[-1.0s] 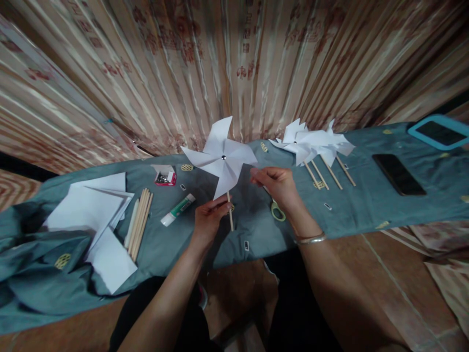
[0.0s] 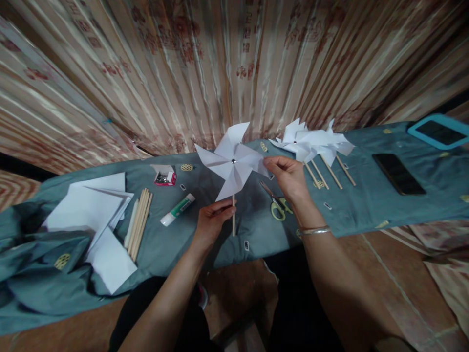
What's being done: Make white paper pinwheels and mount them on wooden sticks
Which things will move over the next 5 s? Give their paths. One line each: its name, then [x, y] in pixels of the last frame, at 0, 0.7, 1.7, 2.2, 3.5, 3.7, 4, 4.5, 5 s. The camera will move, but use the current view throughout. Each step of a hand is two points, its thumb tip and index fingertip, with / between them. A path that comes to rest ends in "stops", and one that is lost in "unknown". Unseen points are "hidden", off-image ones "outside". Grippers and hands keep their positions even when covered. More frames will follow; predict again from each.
white paper pinwheel on a wooden stick: [234, 165] [225, 162] [222, 161] [223, 161] [226, 163] [231, 164] [230, 164] [220, 161] [220, 161]
right hand: [263, 162]/[262, 164] [251, 169]/[252, 173] [241, 178]/[245, 184] [237, 183]/[243, 189] [267, 161]/[267, 169] [268, 159]/[271, 158] [262, 163]/[262, 167] [246, 175]/[250, 179] [236, 185]/[246, 195]

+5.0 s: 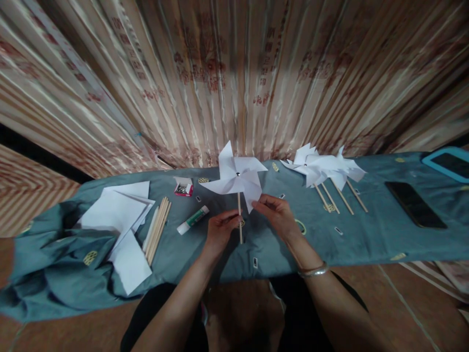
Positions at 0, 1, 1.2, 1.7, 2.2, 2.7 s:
white paper pinwheel on a wooden stick: [238, 179] [239, 179] [234, 177] [235, 175] [299, 153] [299, 166]
right hand: [252, 203]/[260, 212] [241, 210]/[244, 211] [238, 217]/[240, 216] [242, 227]/[244, 232] [313, 199]/[314, 202] [312, 202]/[315, 203]

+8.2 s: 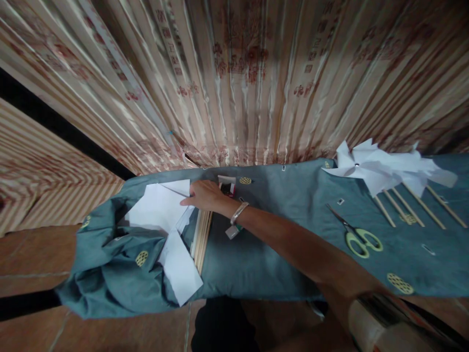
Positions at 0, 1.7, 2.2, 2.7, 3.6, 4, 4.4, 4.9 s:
square sheet of white paper: [166, 203] [167, 204] [167, 203] [194, 173] [306, 224] [321, 232] [318, 235] [303, 231]
right hand: [183, 203]/[192, 199] [188, 195]/[190, 196] [185, 187]/[184, 193] [225, 152]/[226, 164] [338, 234]/[328, 220] [361, 249]/[346, 227] [332, 231]/[329, 234] [317, 224]/[314, 222]

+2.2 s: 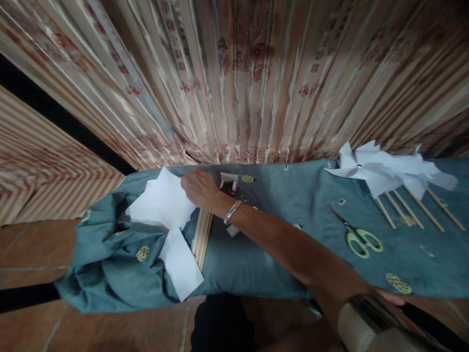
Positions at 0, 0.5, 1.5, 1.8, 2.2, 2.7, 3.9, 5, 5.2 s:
square sheet of white paper: [169, 198] [198, 168] [307, 223] [322, 231] [319, 234] [305, 229] [304, 229] [309, 232] [311, 234]
right hand: [187, 183]/[186, 189] [230, 148]/[230, 161] [340, 233]/[329, 219] [362, 248]/[348, 226] [333, 231]/[330, 233] [318, 223]/[315, 222] [313, 231]/[316, 210] [346, 227]/[350, 209] [356, 226]/[356, 207]

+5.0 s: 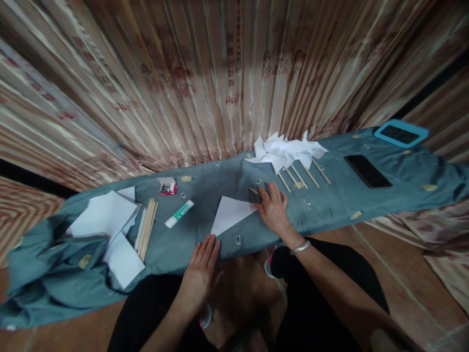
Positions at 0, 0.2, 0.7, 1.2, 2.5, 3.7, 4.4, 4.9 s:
square sheet of white paper: [231, 212] [232, 213] [231, 213] [232, 214] [237, 220] [236, 232] [231, 221] [227, 218]
left hand: [217, 266]/[221, 243] [218, 266]/[222, 242] [219, 266]/[222, 242] [226, 266]/[229, 244] [233, 239]/[233, 222] [227, 249]/[237, 240] [222, 240]/[224, 226] [246, 249]/[242, 224]
right hand: [259, 202]/[261, 188] [263, 199]/[264, 186] [229, 235]/[224, 224] [234, 239]/[229, 221] [232, 232]/[240, 203] [265, 234]/[242, 225] [247, 220]/[246, 223] [243, 212]/[244, 216]

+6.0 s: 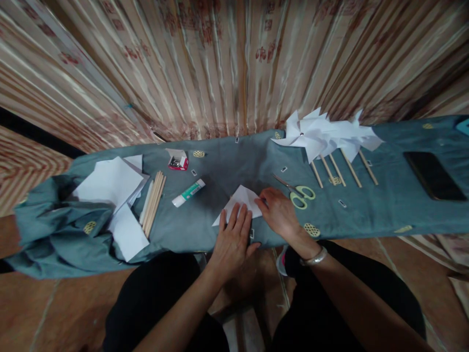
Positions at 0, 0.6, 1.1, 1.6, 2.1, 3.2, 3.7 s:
square sheet of white paper: [241, 205] [238, 207] [241, 210] [231, 209] stops
left hand: [259, 241]/[251, 213] [260, 247]/[249, 214] [238, 255]/[230, 224] [239, 256]/[233, 237] [239, 258]/[230, 229] [240, 259]/[235, 250] unknown
right hand: [258, 197]/[258, 202] [254, 207]/[250, 193] [268, 208]/[264, 193] [153, 227]/[153, 228] [140, 220]/[149, 220] [132, 258]/[136, 251] [126, 256]/[129, 253]

